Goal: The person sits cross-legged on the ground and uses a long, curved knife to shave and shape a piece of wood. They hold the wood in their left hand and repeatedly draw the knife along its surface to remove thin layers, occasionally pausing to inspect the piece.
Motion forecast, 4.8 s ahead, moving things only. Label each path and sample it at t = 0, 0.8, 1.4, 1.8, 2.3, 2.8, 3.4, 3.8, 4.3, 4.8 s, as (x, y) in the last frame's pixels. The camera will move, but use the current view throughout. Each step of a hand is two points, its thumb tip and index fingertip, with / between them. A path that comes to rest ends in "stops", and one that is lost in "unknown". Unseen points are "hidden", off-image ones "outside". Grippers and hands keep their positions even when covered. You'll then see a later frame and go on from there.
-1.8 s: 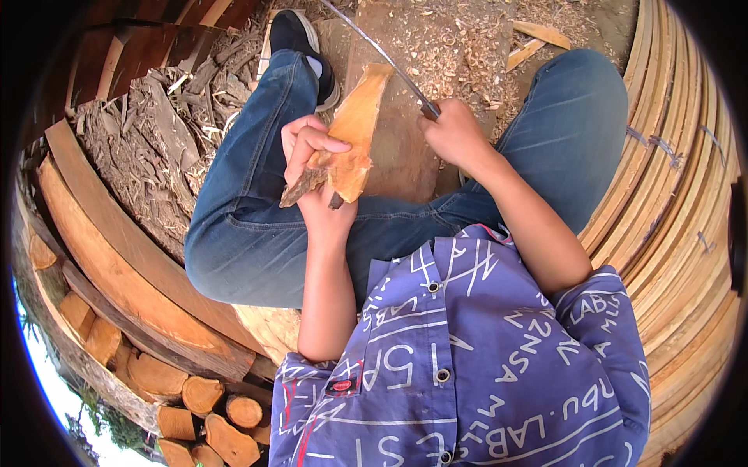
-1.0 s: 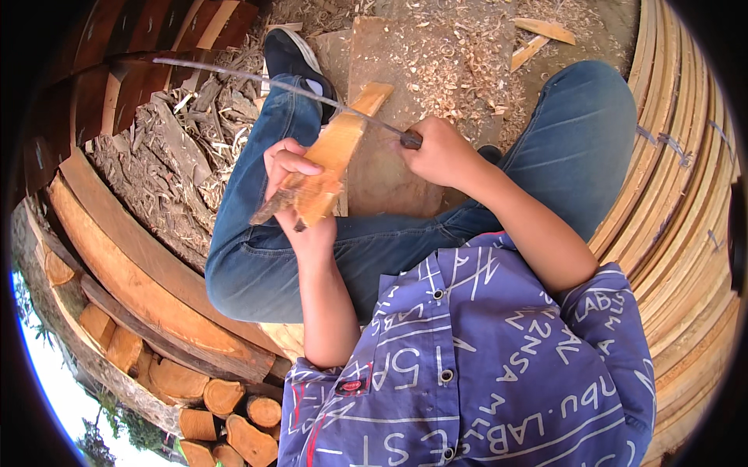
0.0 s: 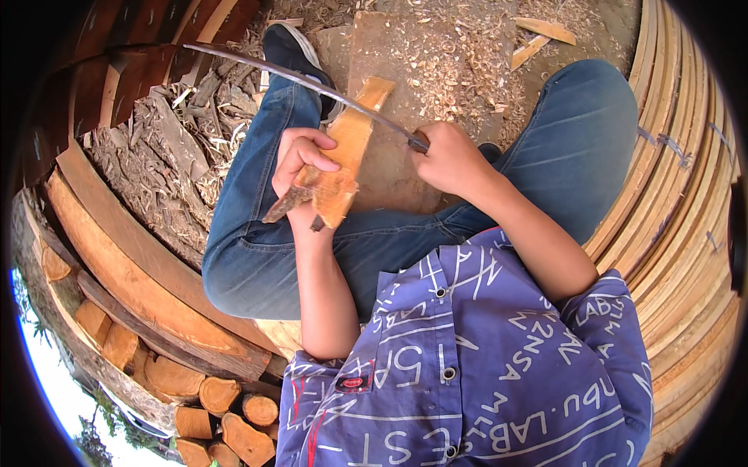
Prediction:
long curved knife with wooden handle: (320, 88) (368, 62) (311, 90) (322, 87) (345, 71) (331, 82) (308, 84) (305, 85) (288, 102) (358, 74)
left hand: (352, 165)/(328, 168) (360, 160)/(334, 165) (347, 157)/(324, 162) (350, 158)/(326, 162) (361, 166)/(340, 163) (365, 160)/(348, 153) (365, 161)/(353, 157) (359, 155)/(340, 152) (347, 156)/(331, 154) (348, 158)/(331, 151)
right hand: (410, 150)/(422, 155) (430, 132)/(432, 132) (413, 154)/(421, 156) (418, 149)/(421, 149) (400, 148)/(418, 152) (420, 148)/(425, 149) (415, 151)/(415, 147) (411, 146)/(416, 145) (411, 147)/(418, 144) (427, 141)/(429, 139)

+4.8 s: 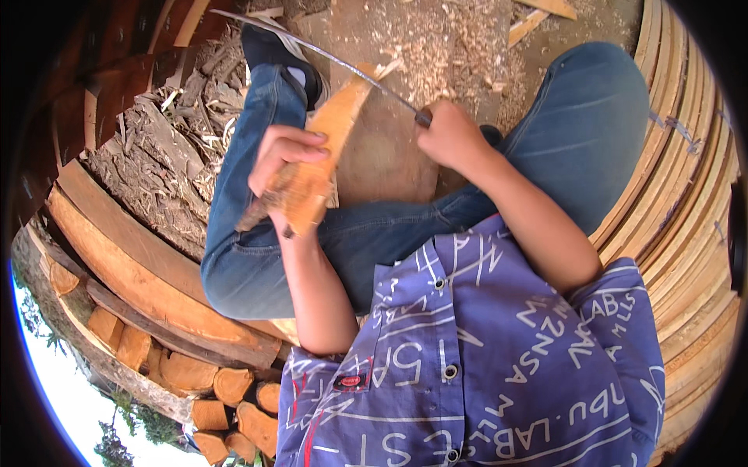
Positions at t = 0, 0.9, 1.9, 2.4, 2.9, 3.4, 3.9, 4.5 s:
forked piece of wood: (326, 140) (318, 133) (311, 133) (244, 144) (189, 137) (175, 144) (175, 145) (220, 133)
long curved knife with wooden handle: (339, 62) (322, 60) (283, 70) outside (446, 11) outside outside (442, 6)
left hand: (327, 159)/(311, 151) (330, 153)/(315, 151) (309, 150)/(297, 145) (248, 157)/(226, 149) (163, 146)/(167, 135) (155, 148)/(163, 139) (154, 145)/(160, 136) (191, 131)/(189, 114)
right hand: (417, 128)/(421, 125) (416, 122)/(421, 119) (405, 127)/(411, 123) (418, 102)/(427, 95) (470, 53)/(444, 64) (468, 28)/(448, 44) (469, 35)/(450, 47) (475, 59)/(459, 64)

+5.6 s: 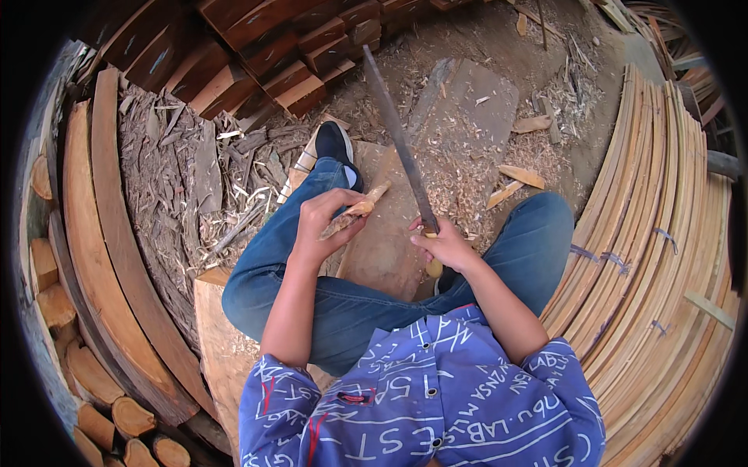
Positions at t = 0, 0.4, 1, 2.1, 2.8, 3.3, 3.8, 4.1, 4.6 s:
forked piece of wood: (360, 209) (363, 216) (361, 209) (433, 160) (390, 162) (392, 149) stops
long curved knife with wooden handle: (403, 152) (361, 150) (361, 163) (434, 141) (406, 121) (422, 122) (422, 116) (420, 118) (427, 123)
left hand: (365, 212)/(362, 199) (358, 227)/(362, 207) (361, 218)/(360, 204) (422, 165)/(441, 157) (384, 170)/(401, 156) (388, 157)/(399, 145) (382, 154)/(391, 140) (384, 155)/(392, 141) (387, 151)/(393, 138)
right hand: (411, 235)/(413, 233) (401, 216)/(404, 243) (397, 218)/(402, 242) (422, 199)/(401, 225) (413, 186)/(398, 213) (418, 179)/(403, 211) (413, 168)/(396, 204) (416, 172)/(400, 205) (418, 171)/(399, 206)

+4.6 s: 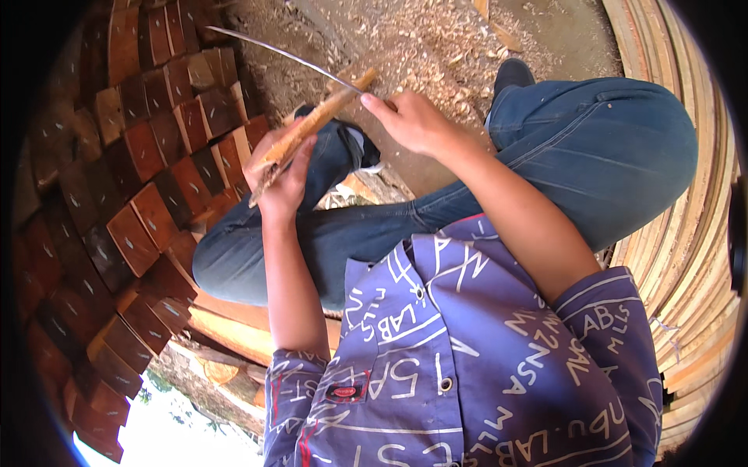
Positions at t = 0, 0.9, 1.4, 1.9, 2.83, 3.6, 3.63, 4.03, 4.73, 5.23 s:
forked piece of wood: (309, 127) (304, 119) (306, 118) (303, 118) (307, 115) (307, 119) (310, 116) (306, 116) (308, 114) (320, 111)
long curved knife with wooden handle: (304, 63) (297, 62) (300, 62) (267, 75) (304, 58) (308, 63) (326, 51) (324, 54) (287, 67) (342, 42)
left hand: (312, 138)/(300, 124) (308, 130)/(294, 118) (305, 133)/(294, 120) (304, 131)/(290, 121) (308, 129)/(296, 119) (312, 131)/(297, 118) (314, 130)/(299, 117) (306, 129)/(294, 117) (309, 127)/(295, 116) (322, 124)/(313, 111)
right hand: (359, 101)/(394, 135) (356, 105)/(392, 137) (350, 103)/(385, 135) (342, 110)/(383, 142) (361, 93)/(399, 130) (362, 97)/(399, 133) (368, 92)/(402, 131) (367, 91)/(403, 129) (359, 100)/(398, 125) (383, 82)/(411, 121)

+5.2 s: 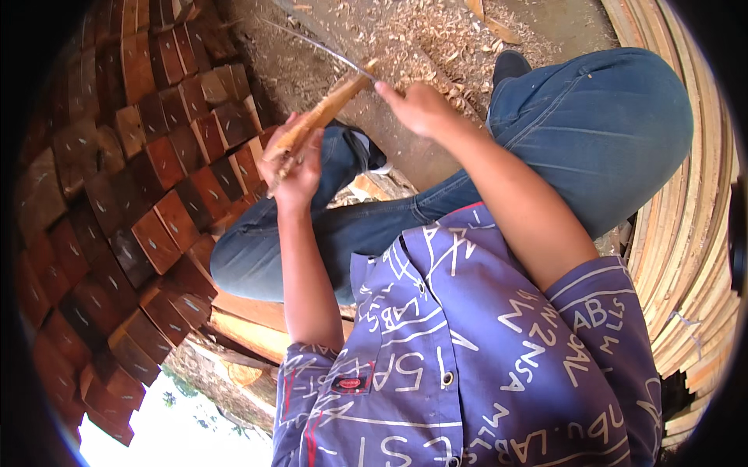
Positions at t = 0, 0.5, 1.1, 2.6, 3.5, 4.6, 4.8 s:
forked piece of wood: (316, 119) (311, 115) (312, 118) (175, 172) (102, 71) (119, 60) (124, 52)
long curved knife with wooden handle: (333, 54) (324, 60) (340, 55) outside hidden outside hidden
left hand: (319, 131)/(310, 120) (313, 132)/(300, 122) (316, 127)/(308, 119) (172, 190)/(153, 179) (97, 73)/(94, 72) (104, 85)/(98, 86) (111, 75)/(104, 74)
right hand: (375, 87)/(408, 122) (372, 95)/(410, 123) (380, 84)/(415, 117) (386, 84)/(396, 89) unknown

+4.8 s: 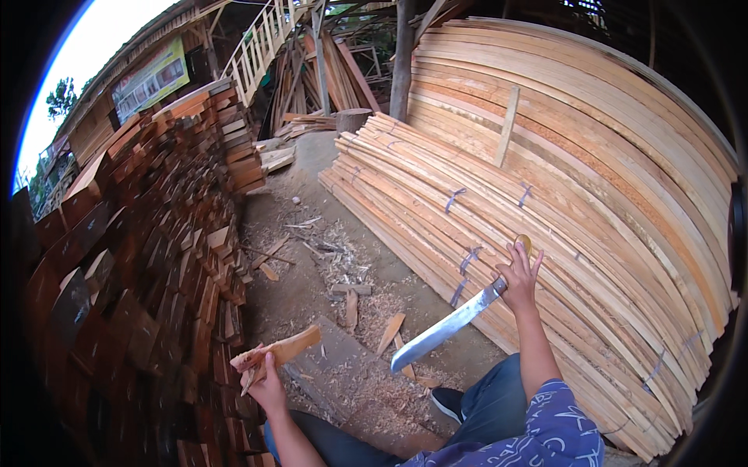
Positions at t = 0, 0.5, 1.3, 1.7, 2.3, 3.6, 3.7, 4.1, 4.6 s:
forked piece of wood: (278, 353) (278, 358) (274, 369) (271, 372) (253, 377) (264, 375) (264, 375) (265, 377) (259, 380)
long curved knife with wooden handle: (456, 321) (538, 246) (447, 292) (391, 329) (395, 327) (407, 314) (410, 334) (398, 356) (421, 293)
left hand: (266, 356)/(258, 350) (265, 361)/(257, 355) (262, 370)/(250, 365) (262, 371)/(250, 366) (239, 377)/(224, 375) (249, 374)/(235, 370) unknown
right hand: (495, 274)/(500, 267) (519, 262)/(519, 268) (455, 302)/(421, 317) (441, 357)/(426, 363) (446, 292)/(434, 284) (425, 343)/(421, 346) (436, 352)/(435, 353) (427, 323)/(422, 325) (465, 258)/(477, 237)

